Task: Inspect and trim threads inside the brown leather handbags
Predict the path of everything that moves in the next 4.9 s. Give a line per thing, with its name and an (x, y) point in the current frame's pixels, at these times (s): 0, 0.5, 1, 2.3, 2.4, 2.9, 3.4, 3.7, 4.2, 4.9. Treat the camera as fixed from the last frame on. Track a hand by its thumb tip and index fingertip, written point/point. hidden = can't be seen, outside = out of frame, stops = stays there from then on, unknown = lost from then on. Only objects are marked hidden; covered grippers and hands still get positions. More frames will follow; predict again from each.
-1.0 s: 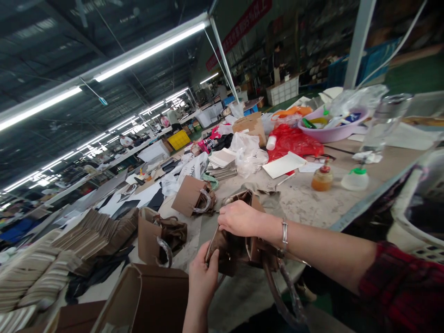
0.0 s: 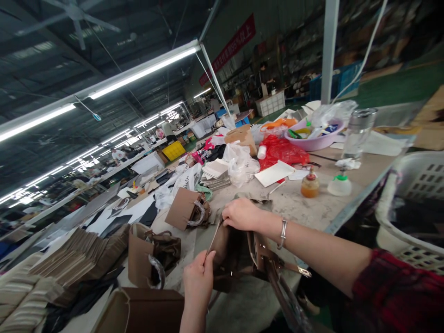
brown leather handbag: (239, 254) (238, 254) (238, 255) (240, 250) (241, 249) (241, 250) (240, 251) (239, 249) (241, 249) (250, 260)
left hand: (212, 252)/(212, 263) (212, 253)/(212, 260) (212, 258)/(213, 256) (221, 224)/(219, 234) (221, 225)/(219, 233) (227, 219)/(224, 220) (224, 213)/(222, 220) (228, 211)/(227, 214) (227, 209)/(224, 219) (208, 238)/(207, 251)
right hand: (225, 223)/(229, 221) (224, 223)/(222, 217) (223, 221)/(223, 218) (232, 209)/(229, 207) (231, 208)/(230, 207) (230, 208)/(232, 207) (239, 215)/(232, 204) (261, 242)/(250, 228) (264, 261)/(256, 231) (272, 228)/(257, 205)

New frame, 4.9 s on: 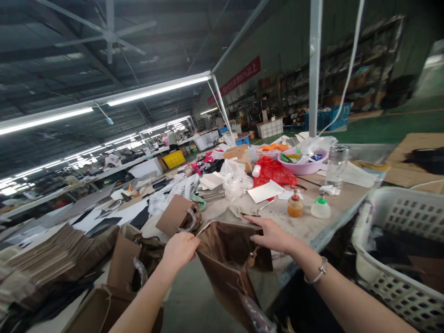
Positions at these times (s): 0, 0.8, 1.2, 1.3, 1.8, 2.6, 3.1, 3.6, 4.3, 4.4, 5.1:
brown leather handbag: (232, 266) (235, 280) (233, 275) stops
left hand: (197, 242)/(193, 254) (227, 248)/(225, 239) (223, 241)/(221, 243) (222, 239)/(220, 241) (221, 235)/(217, 240) (220, 236)/(217, 241) (223, 244)/(219, 249) (220, 235)/(218, 241) stops
right hand: (255, 238)/(244, 216) (243, 248)/(233, 236) (242, 240)/(238, 243) (241, 237)/(237, 240) (240, 234)/(240, 240) (231, 246)/(231, 232) (236, 238)/(231, 233) (235, 234)/(230, 233) (233, 231)/(239, 239) (233, 231)/(238, 238) (225, 237)/(233, 235)

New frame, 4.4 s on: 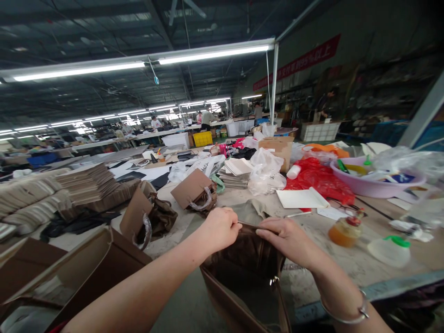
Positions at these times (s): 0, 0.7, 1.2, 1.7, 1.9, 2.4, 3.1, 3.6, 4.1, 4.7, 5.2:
brown leather handbag: (243, 277) (244, 279) (243, 282) (251, 288) (249, 287) (251, 281) (252, 289) (252, 287) (255, 286) (237, 281) (243, 288)
left hand: (240, 225)/(235, 231) (239, 225)/(234, 230) (230, 225)/(228, 229) (240, 221)/(236, 225) (240, 220)/(236, 225) (234, 239)/(233, 207) (236, 226)/(233, 225) (236, 222)/(232, 223) (235, 219)/(232, 221) (215, 234)/(230, 214) (233, 227)/(231, 230)
right hand: (259, 230)/(263, 241) (247, 233)/(255, 234) (253, 237)/(262, 244) (260, 241)/(271, 252) (254, 245)/(264, 245) (247, 228)/(256, 237) (255, 238)/(264, 249) (255, 237)/(265, 250) (241, 236)/(250, 235) (250, 229)/(253, 234) (252, 230)/(255, 236)

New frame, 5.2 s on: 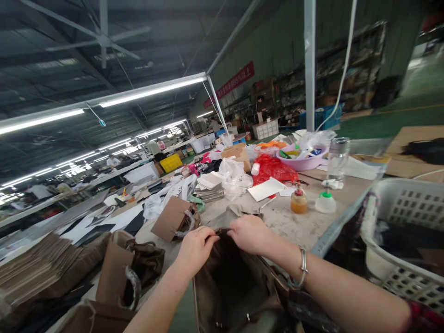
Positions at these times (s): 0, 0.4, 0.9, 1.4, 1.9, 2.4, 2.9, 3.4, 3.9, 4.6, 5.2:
brown leather handbag: (237, 285) (239, 284) (235, 285) (233, 293) (237, 300) (241, 299) (236, 296) (229, 299) stops
left hand: (215, 237)/(215, 241) (215, 233)/(214, 239) (215, 242)/(210, 228) (211, 243)/(213, 235) (212, 238)/(213, 242) (211, 234)/(211, 238) (210, 238)/(211, 239) (206, 239)/(208, 236) (210, 241)/(205, 232) (211, 236)/(209, 240) (210, 242)/(208, 238)
right hand: (230, 233)/(235, 236) (225, 233)/(235, 236) (225, 230)/(228, 232) (227, 228)/(227, 230) (228, 229)/(227, 231) (226, 230)/(223, 229) (221, 231)/(219, 231) (220, 231)/(218, 230) (220, 231)/(219, 231) (220, 231)/(219, 231) (216, 233)/(215, 232)

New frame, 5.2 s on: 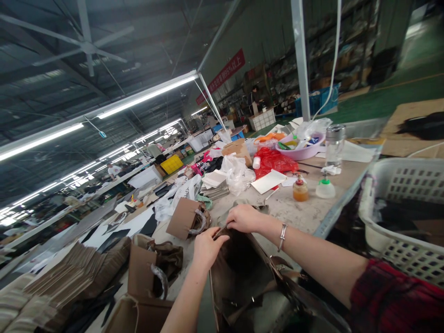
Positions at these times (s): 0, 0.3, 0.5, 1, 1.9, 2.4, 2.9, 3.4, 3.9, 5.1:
brown leather handbag: (248, 282) (247, 282) (247, 282) (245, 280) (250, 283) (226, 266) (232, 258) (238, 273) (233, 272) (242, 261)
left hand: (224, 235)/(221, 231) (221, 235)/(221, 240) (220, 234)/(220, 240) (223, 236)/(222, 229) (229, 228)/(225, 234) (191, 235)/(191, 232) unknown
right hand: (229, 226)/(227, 226) (229, 225)/(229, 227) (229, 225)/(229, 227) (228, 230)/(227, 227) (255, 214)/(249, 220) (287, 262)/(274, 257) (273, 271)/(261, 258) (264, 283)/(257, 257) (278, 285)/(262, 267) (287, 258)/(271, 234)

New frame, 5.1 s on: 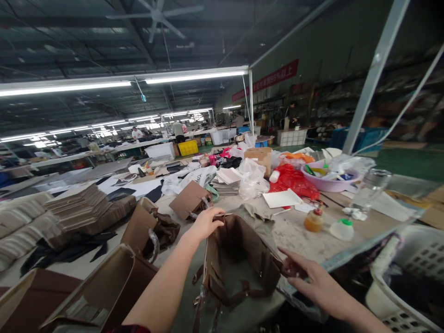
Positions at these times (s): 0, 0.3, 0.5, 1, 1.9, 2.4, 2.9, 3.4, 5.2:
brown leather handbag: (239, 261) (235, 262) (229, 275) (232, 275) (229, 271) (232, 270) (233, 267) (233, 266) hidden
left hand: (222, 223)/(226, 214) (217, 221)/(223, 211) (203, 236)/(213, 216) (243, 237)/(247, 232) (228, 228)/(232, 219) (221, 220)/(224, 221) (221, 219)/(224, 220) (223, 220)/(227, 219) unknown
right hand: (288, 277)/(277, 248) (264, 272)/(262, 246) (267, 255)/(265, 253) (259, 248)/(256, 245) (260, 236)/(262, 245) (253, 242)/(253, 231) (251, 233)/(255, 237) (249, 229)/(253, 236) unknown

